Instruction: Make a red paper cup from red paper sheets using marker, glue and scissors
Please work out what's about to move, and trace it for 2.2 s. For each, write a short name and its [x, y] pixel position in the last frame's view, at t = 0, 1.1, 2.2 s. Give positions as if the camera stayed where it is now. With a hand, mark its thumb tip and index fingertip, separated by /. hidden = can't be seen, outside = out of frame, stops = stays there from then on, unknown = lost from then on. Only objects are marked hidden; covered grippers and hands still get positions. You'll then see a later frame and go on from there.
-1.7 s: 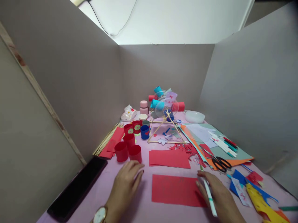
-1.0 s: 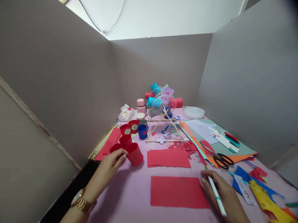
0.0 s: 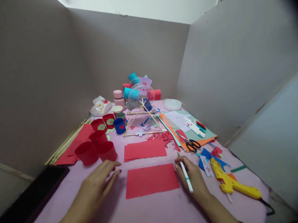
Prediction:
white marker with green tip: [186, 175] [182, 163] [188, 161]
red paper strip with green markings: [152, 180] [142, 170] [135, 182]
plain red paper strip: [145, 150] [145, 150] [161, 134]
left hand: [120, 173]/[122, 166] [123, 170]/[123, 184] [118, 166]/[119, 165]
right hand: [177, 165]/[176, 164] [170, 154]/[171, 153] [180, 146]/[179, 147]

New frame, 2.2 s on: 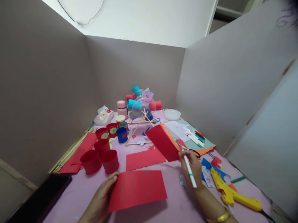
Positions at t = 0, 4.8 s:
white marker with green tip: [189, 170] [185, 208]
red paper strip with green markings: [139, 189] [150, 159]
plain red paper strip: [163, 142] [153, 198]
small white paper butterfly: [183, 180] [158, 202]
right hand: [181, 155]/[180, 156] [161, 198]/[168, 197]

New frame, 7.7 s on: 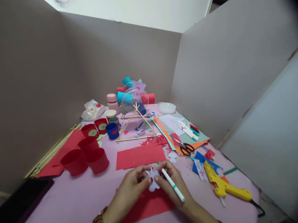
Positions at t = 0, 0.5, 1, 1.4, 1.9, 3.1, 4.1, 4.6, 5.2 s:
white marker with green tip: [172, 183] [167, 202] [169, 199] [171, 201] [167, 205] [168, 194] [171, 197] [174, 201] [166, 204]
large white paper butterfly: [153, 180] [141, 205] [139, 200] [143, 194] [141, 186] [143, 201] [150, 209] [145, 200] [147, 201]
left hand: [153, 178]/[154, 171] [138, 185]/[140, 179] [141, 190]/[140, 182] [143, 192]/[144, 183] [142, 191]/[144, 190] [145, 192]/[144, 184] [147, 206]/[150, 191] [146, 197]/[146, 201] outside/[152, 209]
right hand: [154, 178]/[160, 173] [147, 198]/[153, 192] [149, 190]/[155, 188] [151, 189]/[157, 187] [147, 194]/[152, 187] [149, 190]/[155, 185] [159, 193]/[161, 189] [155, 198]/[160, 191] [158, 195]/[155, 194]

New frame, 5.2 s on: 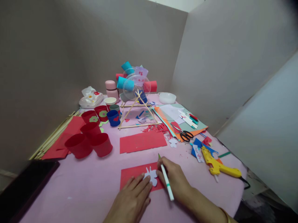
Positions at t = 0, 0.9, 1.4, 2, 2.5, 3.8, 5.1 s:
white marker with green tip: [167, 180] [176, 179] [168, 172] [166, 196] [168, 194] [168, 198] [174, 191]
left hand: [147, 195]/[154, 185] [145, 175]/[147, 179] [145, 183]/[144, 190] [151, 196]/[151, 183] [153, 195]/[153, 182] [149, 198]/[153, 181] [147, 183]/[153, 188]
right hand: [160, 173]/[157, 172] [162, 170]/[162, 169] [157, 171]/[157, 168] [158, 189]/[151, 189] [158, 186]/[153, 184] [158, 197]/[157, 196] [161, 187]/[160, 187]

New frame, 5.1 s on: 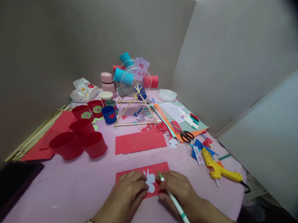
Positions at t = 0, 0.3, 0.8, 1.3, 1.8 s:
white marker with green tip: [175, 200] [170, 204] [175, 199] [185, 183] [177, 208]
left hand: [145, 189]/[151, 195] [144, 190]/[151, 193] [142, 190]/[151, 186] [142, 189]/[153, 181] [142, 186]/[154, 184]
right hand: [160, 195]/[159, 195] [157, 196]/[156, 200] [161, 189]/[159, 191] [166, 173]/[164, 180] [159, 197]/[154, 198]

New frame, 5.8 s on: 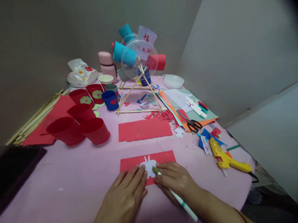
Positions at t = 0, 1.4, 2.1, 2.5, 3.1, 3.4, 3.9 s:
white marker with green tip: [177, 197] [177, 204] [175, 203] [175, 203] [191, 194] [192, 187] [177, 197]
left hand: [142, 186]/[148, 175] [126, 186]/[132, 173] [141, 189]/[144, 174] [140, 187]/[144, 176] [140, 188]/[145, 176] [141, 189]/[145, 175] [117, 177]/[123, 166]
right hand: [158, 180]/[154, 182] [158, 187]/[153, 188] [158, 186]/[153, 186] [158, 185]/[152, 186] [173, 175]/[167, 173] [176, 169]/[168, 169] [159, 182]/[157, 188]

